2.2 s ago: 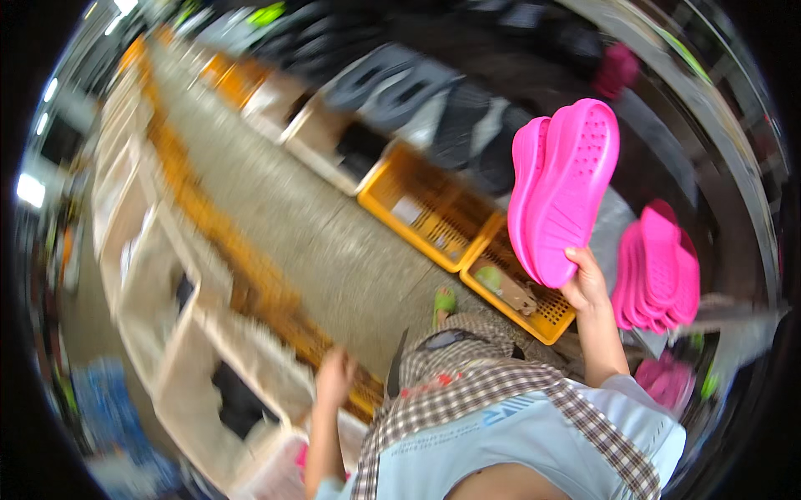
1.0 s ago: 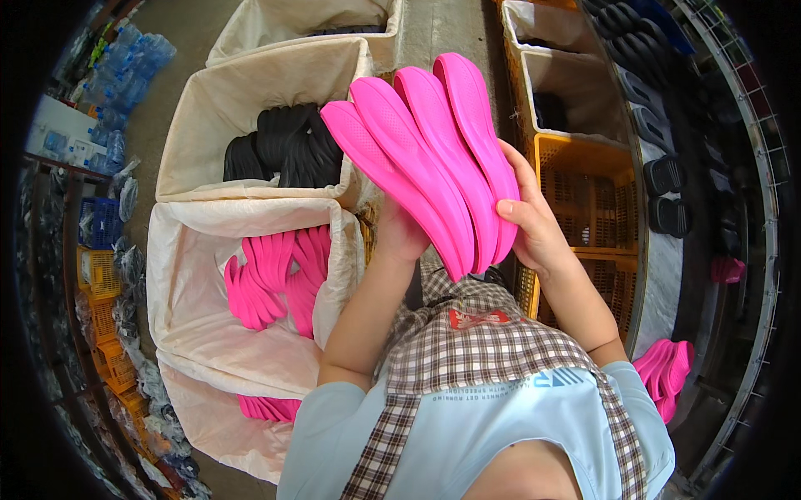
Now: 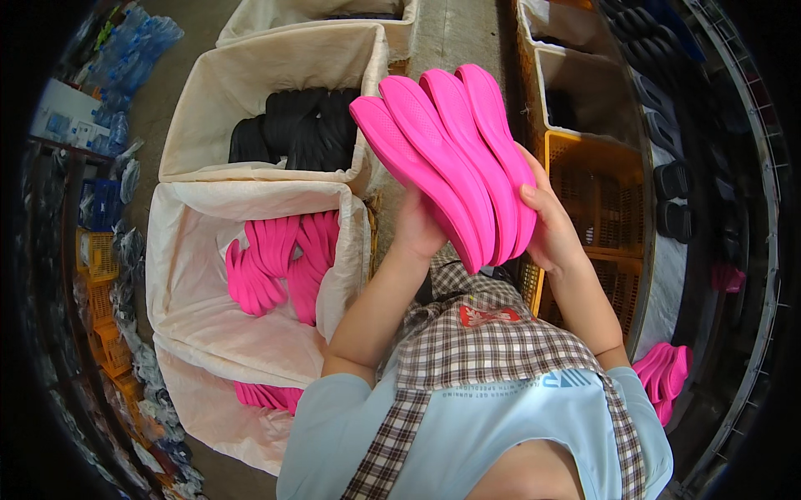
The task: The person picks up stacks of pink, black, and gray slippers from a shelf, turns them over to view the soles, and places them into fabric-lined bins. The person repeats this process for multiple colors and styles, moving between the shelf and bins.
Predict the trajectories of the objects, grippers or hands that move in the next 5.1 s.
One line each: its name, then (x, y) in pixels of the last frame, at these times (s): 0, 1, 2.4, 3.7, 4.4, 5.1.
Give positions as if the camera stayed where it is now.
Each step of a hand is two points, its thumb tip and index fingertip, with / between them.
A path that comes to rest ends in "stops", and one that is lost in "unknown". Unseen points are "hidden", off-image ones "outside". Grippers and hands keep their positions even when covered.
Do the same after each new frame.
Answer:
stack of pink slipper soles: (451, 169) (364, 206) (379, 220) (445, 156) (530, 153) (572, 178)
left hand: (413, 169)/(449, 153) (366, 262)/(325, 203) (397, 292)/(341, 215) (433, 195)/(408, 151) (503, 177)/(507, 146) (542, 162)/(547, 140)
right hand: (522, 182)/(510, 146) (427, 187)/(393, 150) (440, 197)/(390, 149) (489, 187)/(464, 124) (539, 222)/(574, 159) (614, 203)/(621, 170)

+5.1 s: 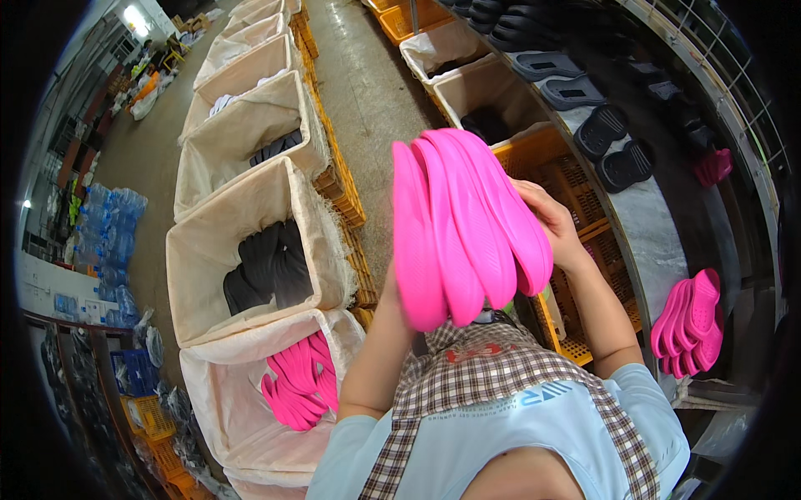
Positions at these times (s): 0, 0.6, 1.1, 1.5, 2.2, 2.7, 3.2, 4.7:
stack of pink slipper soles: (466, 225) (488, 219) (494, 214) (470, 208) (465, 220) (466, 211) (474, 222) (568, 218)
left hand: (429, 231)/(432, 203) (459, 228)/(454, 191) (464, 219)/(462, 190) (419, 219)/(443, 193) (427, 208)/(453, 195) (399, 217)/(432, 187) (442, 206)/(452, 195) (562, 197)/(566, 189)
right hand: (522, 217)/(507, 187) (533, 243)/(534, 211) (542, 242)/(541, 211) (562, 180)/(524, 175) (528, 221)/(504, 198) (557, 217)/(533, 204) (526, 233)/(504, 204) (576, 254)/(587, 220)

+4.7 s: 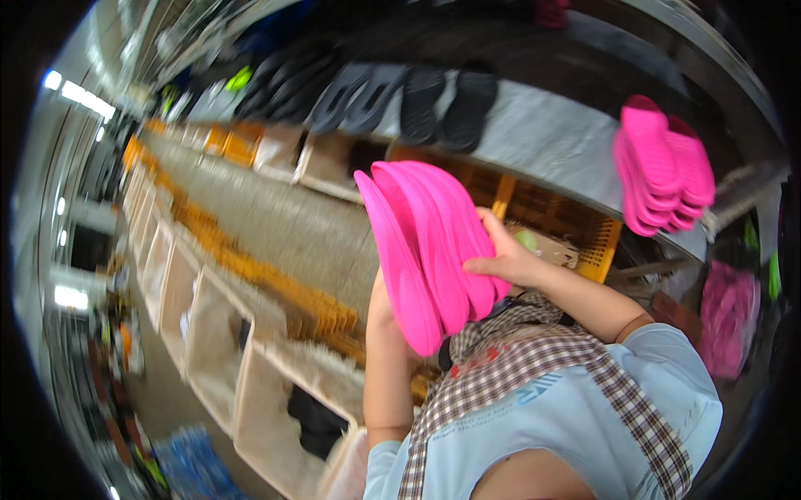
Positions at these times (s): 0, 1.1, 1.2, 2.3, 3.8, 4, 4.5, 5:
stack of pink slipper soles: (432, 247) (583, 132) stops
stack of pink slipper soles: (552, 12) (552, 12) (552, 12) (555, 24) (582, 14) (563, 6) (360, 179) (311, 311)
left hand: (407, 243)/(413, 219) (517, 121)/(520, 124) (506, 130)/(511, 145) (453, 265)/(434, 264) (469, 272)/(450, 265) (464, 266)/(445, 252) (387, 243)/(346, 223) (331, 341)/(323, 304)
right hand: (468, 267)/(462, 215) (645, 148)/(636, 139) (638, 124)/(630, 116) (561, 12)/(557, 19) (604, 23)/(604, 24) (601, 20)/(597, 20) (449, 186)/(443, 175) (383, 303)/(368, 261)

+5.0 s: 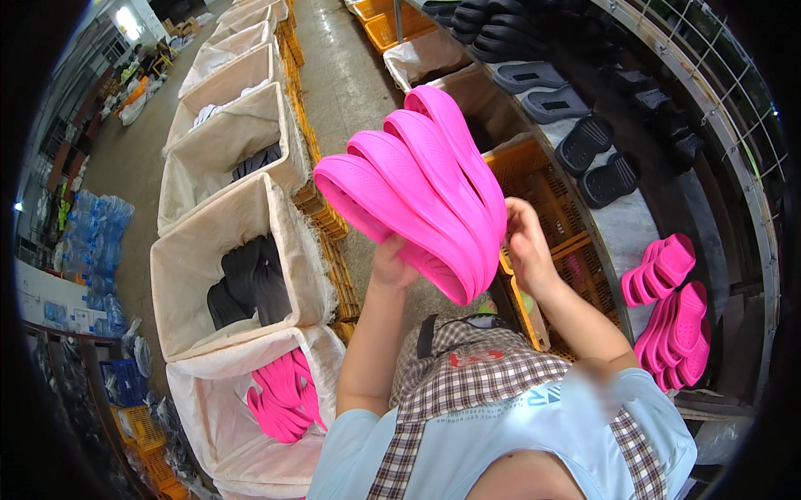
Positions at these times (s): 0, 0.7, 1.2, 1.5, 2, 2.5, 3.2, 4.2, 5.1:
stack of pink slipper soles: (419, 194) (435, 223) (440, 238) (438, 238) (435, 233) (429, 233) (423, 227) (454, 232) (455, 243)
left hand: (400, 233)/(415, 198) (400, 233)/(428, 211) (407, 229)/(436, 220) unknown
right hand: (501, 245)/(501, 203) (501, 223)/(486, 194) (490, 209)/(476, 212) (486, 214)/(471, 210) (485, 228)/(477, 203) (488, 248)/(478, 199) (485, 259)/(481, 209) (480, 280)/(491, 208) (510, 240)/(498, 216)

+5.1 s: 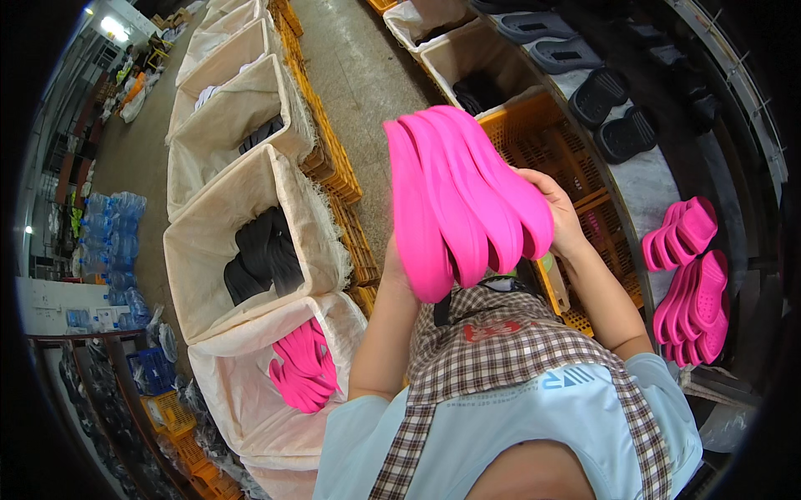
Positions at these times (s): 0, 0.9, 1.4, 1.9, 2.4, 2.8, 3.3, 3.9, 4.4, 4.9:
stack of pink slipper soles: (463, 200) (462, 206) (423, 211) (447, 198) (439, 193) stops
left hand: (437, 209)/(437, 177) (425, 206)/(435, 182) (429, 213)/(450, 204) (379, 232)/(405, 200) (403, 200)/(425, 179) (404, 199)/(427, 178) (399, 189)/(427, 163) (390, 187)/(416, 159) (401, 180)/(425, 166) (396, 168)/(436, 150)
right hand: (523, 196)/(509, 170) (537, 222)/(521, 195) (479, 279)/(476, 212) (578, 190)/(538, 173) (536, 209)/(500, 179) (531, 207)/(494, 171) (526, 201)/(487, 185) (546, 201)/(506, 179) (526, 208)/(487, 195) (534, 207)/(493, 196)

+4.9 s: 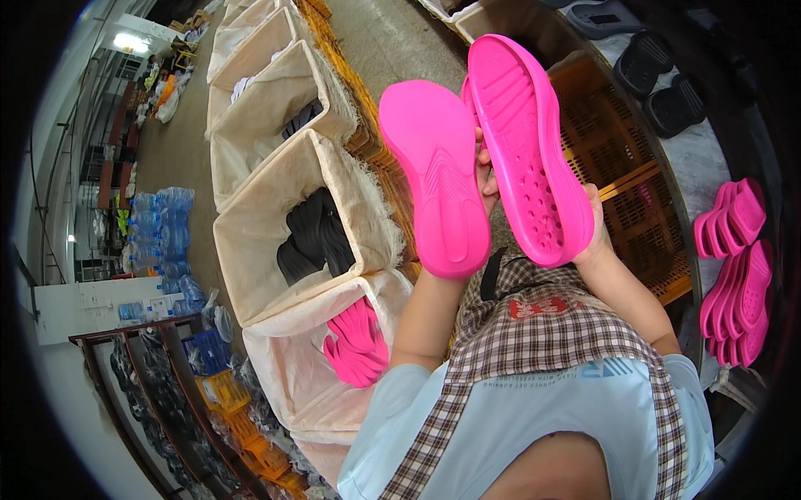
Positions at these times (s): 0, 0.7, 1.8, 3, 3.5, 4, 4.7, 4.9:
stack of pink slipper soles: (482, 166) (549, 160) (710, 172) stops
stack of black slipper soles: hidden hidden hidden hidden (752, 103) (752, 125) outside outside
left hand: (437, 151)/(478, 130) (524, 154)/(526, 124) (712, 127)/(714, 150) (486, 164)/(490, 161) (486, 108)/(487, 111) (493, 81)/(495, 85) (481, 7)/outside outside
right hand: (584, 186)/(541, 174) (610, 196)/(576, 160) (675, 213)/(658, 191) (717, 90)/(721, 93) (741, 115)/(753, 117) (759, 137)/(759, 143) (612, 40)/(621, 37) (514, 27)/(560, 18)

